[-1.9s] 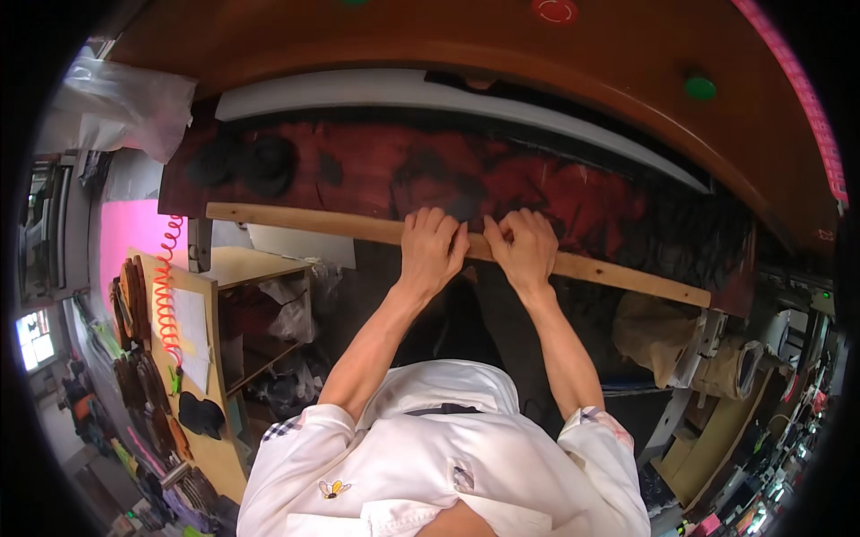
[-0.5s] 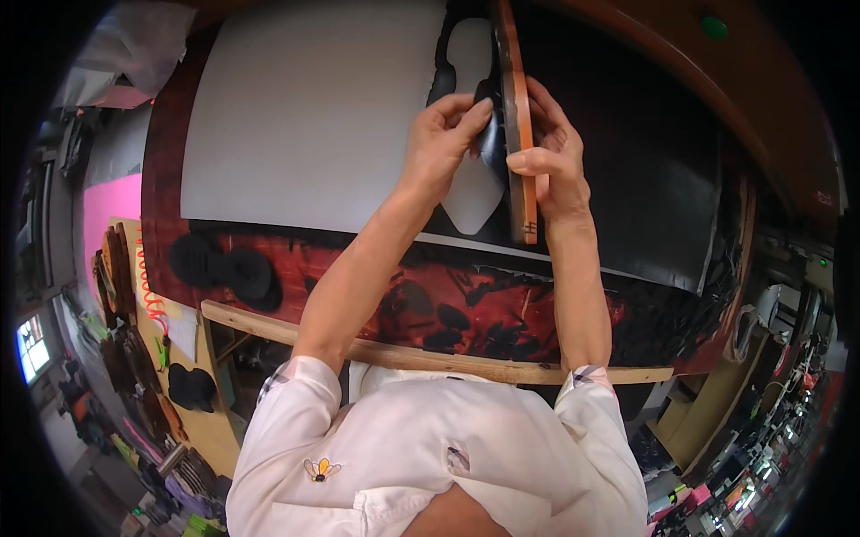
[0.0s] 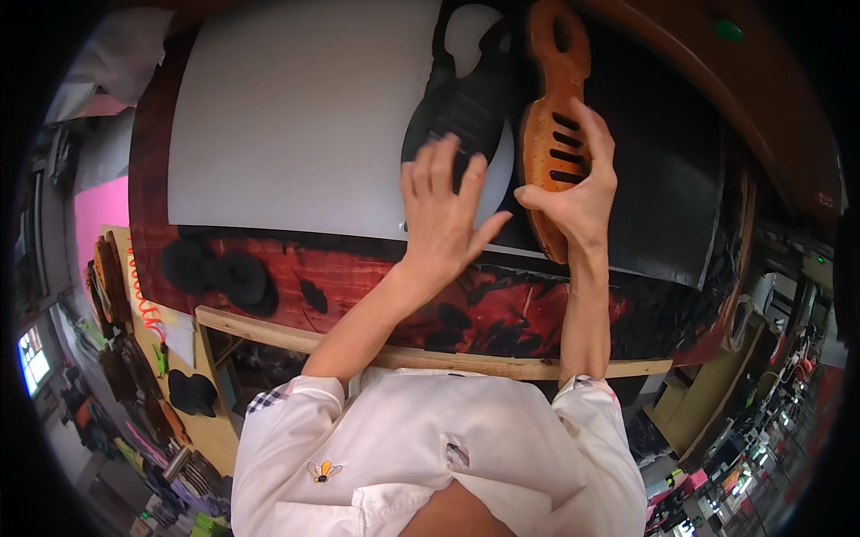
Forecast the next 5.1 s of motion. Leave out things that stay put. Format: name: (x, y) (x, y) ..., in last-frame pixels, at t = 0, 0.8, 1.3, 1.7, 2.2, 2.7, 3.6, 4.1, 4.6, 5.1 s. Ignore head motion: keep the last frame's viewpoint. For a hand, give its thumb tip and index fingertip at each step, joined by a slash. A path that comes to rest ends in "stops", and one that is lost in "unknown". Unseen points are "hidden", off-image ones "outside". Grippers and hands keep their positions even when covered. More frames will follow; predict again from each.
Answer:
orange wooden sole-shaped cutting die: (556, 128) (555, 109) (576, 43) (576, 43) (576, 43) (576, 43) (554, 139) (587, 147) (621, 159) (617, 139)
red sliding press table with wooden handle: (443, 309) (443, 309) (477, 222) (520, 132) (521, 117) (501, 118) (464, 301) stops
black slotted sole piece: (457, 118) (405, 136) stops
black slotted sole piece: hidden hidden hidden hidden hidden hidden hidden (544, 134) (455, 136) (477, 37)
left hand: (490, 199)/(465, 147) (543, 231)/(515, 168) (555, 147)/(525, 101) unknown
right hand: (527, 191)/(574, 104) (524, 149)/(577, 84) (514, 273)/(528, 273) (519, 171)/(542, 189) (522, 143)/(539, 157) (523, 152)/(539, 166) (519, 179)/(560, 102) (591, 185)/(587, 103) (606, 203)/(629, 128) (597, 205)/(642, 177)

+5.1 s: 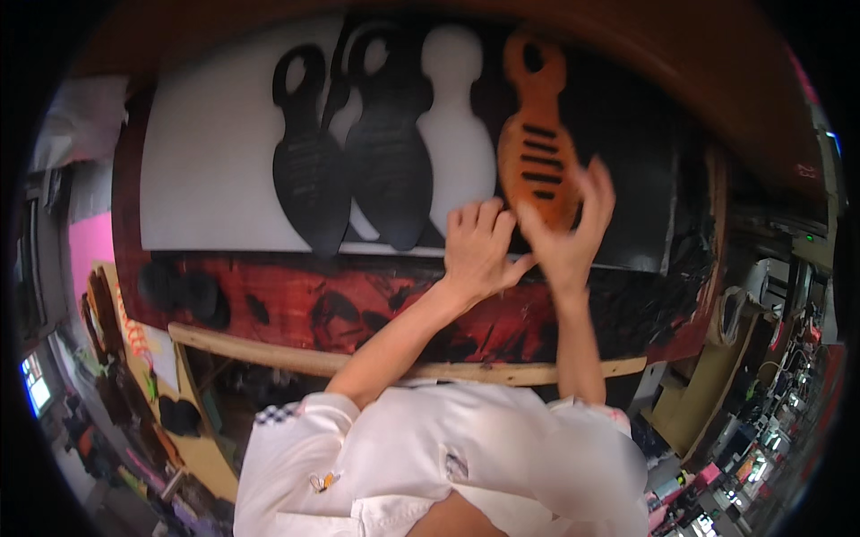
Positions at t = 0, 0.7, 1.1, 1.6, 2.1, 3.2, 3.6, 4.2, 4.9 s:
orange wooden sole-shaped cutting die: (537, 137) (545, 73) (545, 73) (545, 73) (545, 73) (560, 164) (586, 172) (582, 168) (611, 186)
red sliding press table with wooden handle: (410, 311) (453, 173) (455, 146) (467, 141) (444, 200) (440, 326) (440, 326) (440, 326) (464, 303)
black slotted sole piece: hidden hidden hidden hidden hidden (551, 167) (528, 178) (458, 166) (458, 166)
left hand: (536, 254)/(506, 216) (628, 39)/(654, 5) (647, 118)/(664, 78) (650, 4)/outside (495, 170)/(494, 153) (550, 191)/(525, 164) (488, 160)/(482, 141) (579, 282)/(566, 246) (584, 245)/(562, 216)
right hand: (524, 209)/(568, 171) (486, 215)/(508, 227) (492, 177)/(510, 185) (491, 173)/(510, 182) (489, 242)/(505, 252) (564, 200)/(559, 120) (604, 200)/(577, 125) (553, 206)/(579, 144) (503, 354)/(520, 348)

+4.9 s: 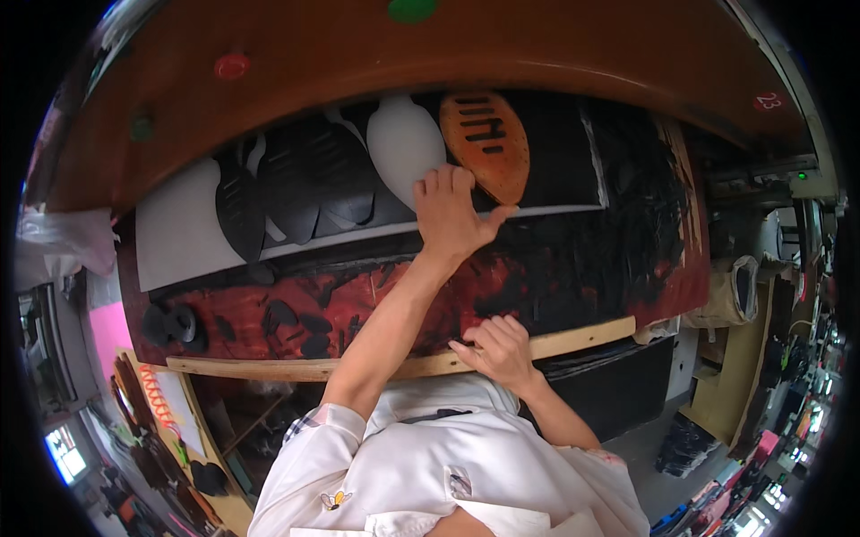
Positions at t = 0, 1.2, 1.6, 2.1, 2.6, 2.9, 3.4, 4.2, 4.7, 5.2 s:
orange wooden sole-shaped cutting die: (485, 137) (485, 137) (485, 137) (518, 196) (541, 231) (558, 225) (592, 229) (586, 240) stops
red sliding press table with wooden handle: (410, 298) (442, 212) (428, 257) (446, 389) (446, 389) (446, 389) (446, 389) (463, 380) (487, 344) (484, 355)
black slotted sole piece: hidden hidden hidden hidden hidden (519, 186) (398, 212) (386, 232) stops
left hand: (511, 205)/(471, 179) (465, 254)/(453, 260) (470, 301)/(462, 313) (504, 280)/(485, 256) (491, 324)/(493, 301) (553, 232)/(539, 217) (415, 273)/(392, 253) (593, 315)/(570, 296) (579, 297)/(559, 302) (517, 370)/(482, 372)
right hand: (456, 344)/(473, 335) (479, 252)/(499, 254) (483, 295)/(502, 302) (497, 246)/(531, 169) (542, 286)/(551, 196) (579, 272)/(558, 194) (593, 285)/(603, 200) (533, 408)/(548, 404) (522, 397)/(540, 402) (523, 393)/(541, 395)

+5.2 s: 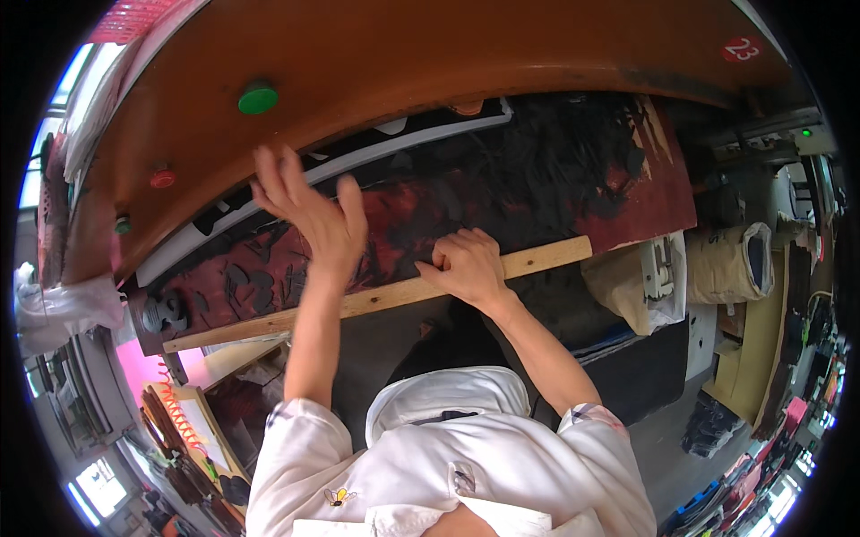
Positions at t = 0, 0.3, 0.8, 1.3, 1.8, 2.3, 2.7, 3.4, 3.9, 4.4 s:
orange wooden sole-shaped cutting die: (468, 107) (468, 107) (468, 107) (468, 107) (471, 197) (555, 227) (544, 234) (577, 319) (582, 332) (624, 351)
red sliding press table with wooden handle: (383, 231) (376, 233) (363, 261) (413, 380) stops
black slotted sole piece: hidden hidden hidden hidden hidden (536, 257) (517, 262) (361, 310) stops
left hand: (354, 180)/(292, 153) (398, 282)/(376, 258) (410, 302)/(399, 310) (399, 259)/(355, 230) (400, 312)/(364, 283) (421, 346)/(380, 315) (514, 244)/(499, 209) (342, 311)/(328, 292) stops
right hand: (422, 264)/(445, 266) (425, 261)/(446, 266) (439, 275)/(460, 286) (480, 267)/(511, 229) (457, 266)/(465, 194) (578, 280)/(540, 211) (568, 288)/(531, 216) (627, 349)/(567, 317) (640, 374)/(567, 334) (616, 412)/(637, 350)

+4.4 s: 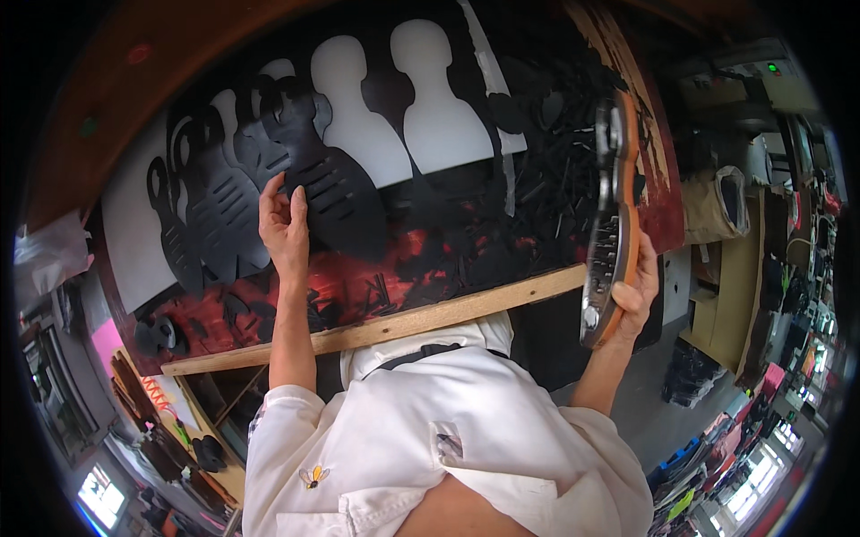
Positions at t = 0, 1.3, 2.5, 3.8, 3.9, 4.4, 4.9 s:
stack of black sole pieces: hidden hidden (288, 175) (199, 226) (191, 247) (144, 150) (238, 160)
left hand: (298, 190)/(284, 174) (301, 183)/(289, 169) (288, 262)/(277, 257) (225, 281)/(216, 291) (214, 279)/(209, 285) (190, 274)/(157, 271) (242, 203)/(220, 170)
right hand: (617, 281)/(627, 221) (491, 125)/(507, 82) (369, 191)/(314, 216) (217, 231)/(176, 236) (216, 243)/(175, 262) (128, 137)/(115, 122) (271, 130)/(322, 55)

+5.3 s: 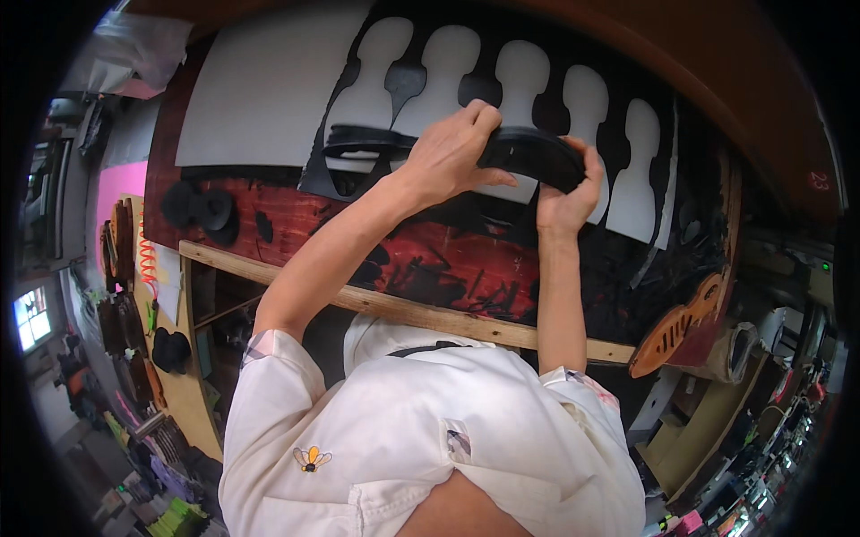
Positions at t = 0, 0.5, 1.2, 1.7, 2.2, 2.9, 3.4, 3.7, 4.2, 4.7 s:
orange wooden sole-shaped cutting die: (677, 328) (677, 328) (677, 328) (677, 328) (677, 328) (676, 320) (695, 344) (682, 304) (395, 107) (382, 80)
large black rubber sheet: (490, 101) (490, 101) (490, 101) (490, 101) (553, 132) (534, 145) (519, 136) (518, 136) (497, 111) (497, 111)
stack of black sole pieces: (464, 145) (382, 112) (213, 213) (197, 212) stops
left hand: (504, 172)/(488, 128) (346, 22)/(364, 17) (173, 215)/(174, 204) (235, 185)/(201, 192) (321, 195)/(331, 180) (441, 143)/(430, 99) (454, 145)/(442, 101) (435, 160)/(434, 124) (365, 183)/(354, 169) (391, 193)/(366, 164)
right hand: (599, 149)/(574, 134) (474, 169)/(476, 115) (380, 258)/(382, 233) (554, 242)/(583, 229) (597, 266)/(602, 278) (644, 325)/(681, 317) (687, 362)/(707, 329) (672, 353)/(690, 290) (386, 149)/(426, 81) (370, 134)/(395, 68)

